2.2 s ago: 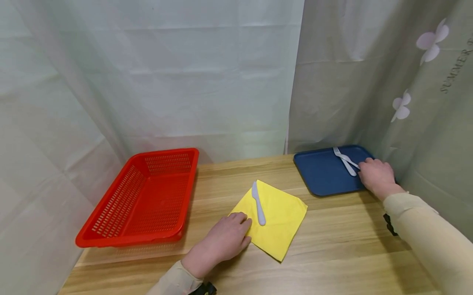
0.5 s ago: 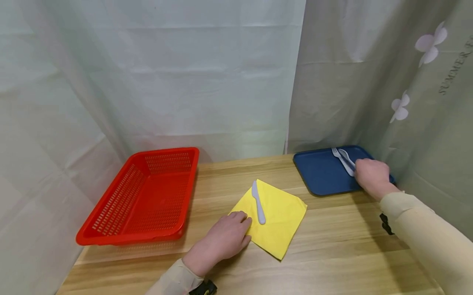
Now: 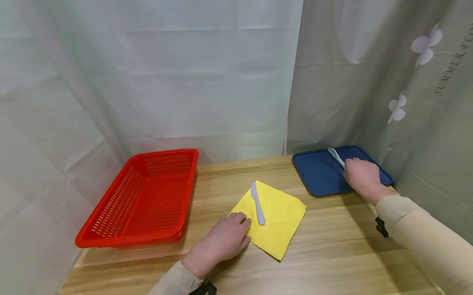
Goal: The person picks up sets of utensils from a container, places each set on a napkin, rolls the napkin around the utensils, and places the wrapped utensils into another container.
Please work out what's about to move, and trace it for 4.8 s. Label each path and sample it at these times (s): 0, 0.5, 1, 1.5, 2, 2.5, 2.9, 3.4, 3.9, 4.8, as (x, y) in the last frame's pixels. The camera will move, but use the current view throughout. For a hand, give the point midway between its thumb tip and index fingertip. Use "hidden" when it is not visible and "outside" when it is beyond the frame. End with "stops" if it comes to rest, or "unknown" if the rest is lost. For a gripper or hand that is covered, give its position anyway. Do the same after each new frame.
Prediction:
white plastic spoon: (340, 161) (328, 163) (315, 167) (306, 172) (300, 178) (292, 182) (285, 188) (277, 192) (271, 194) (266, 198)
right hand: (343, 172) (330, 176) (316, 178) (305, 181) (297, 185) (288, 190) (281, 197) (273, 201) (268, 204) (261, 209)

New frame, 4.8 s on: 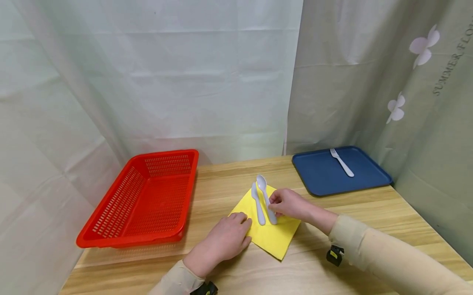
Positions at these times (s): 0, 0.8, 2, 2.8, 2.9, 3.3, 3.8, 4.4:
right hand: (261, 209) (261, 207) (262, 213) (261, 216) (261, 216) (262, 213) (267, 204) (268, 196)

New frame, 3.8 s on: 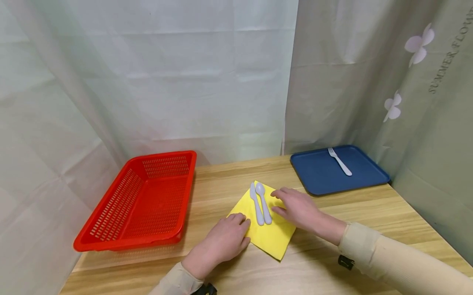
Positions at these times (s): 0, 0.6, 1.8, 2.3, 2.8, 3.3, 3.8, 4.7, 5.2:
right hand: (265, 204) (267, 196) (281, 181) (288, 175) (292, 172) (297, 169) (301, 166) (307, 161) (313, 160)

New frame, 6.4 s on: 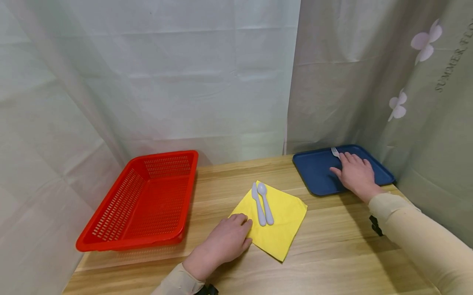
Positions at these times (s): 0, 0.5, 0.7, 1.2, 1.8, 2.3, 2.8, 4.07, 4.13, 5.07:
white plastic fork: (338, 156) (338, 156) (338, 156) (342, 160) (340, 162) (337, 163) (335, 163) (329, 165) (328, 164) (318, 166)
right hand: (329, 161) (335, 165) (336, 167) (336, 171) (340, 173) (339, 172) (335, 171) (331, 174) (329, 173) (319, 175)

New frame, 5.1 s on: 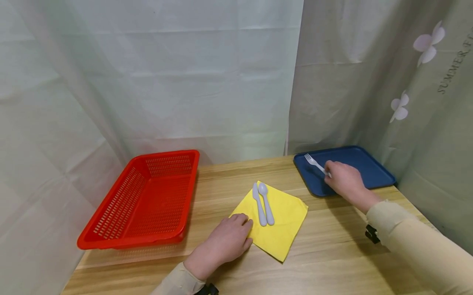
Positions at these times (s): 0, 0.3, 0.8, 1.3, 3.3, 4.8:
white plastic fork: (319, 166) (316, 166) (311, 169) (306, 171) (282, 189) (280, 197)
right hand: (320, 175) (317, 176) (312, 179) (308, 183) (285, 200) (277, 204)

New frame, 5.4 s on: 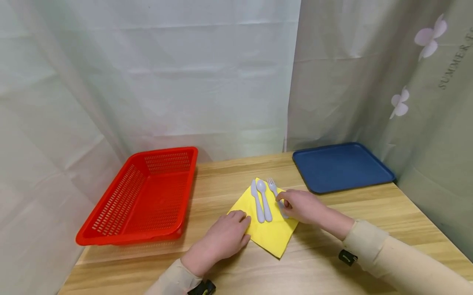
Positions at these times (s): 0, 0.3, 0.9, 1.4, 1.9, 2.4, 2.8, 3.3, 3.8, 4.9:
left hand: (242, 229) (242, 229) (241, 229) (242, 229) (241, 230) (251, 240) (253, 246) (251, 248) (252, 248) (253, 241)
right hand: (273, 207) (270, 209) (267, 211) (267, 211) (271, 217) (273, 233) (277, 244) (279, 245) (279, 248) (273, 227)

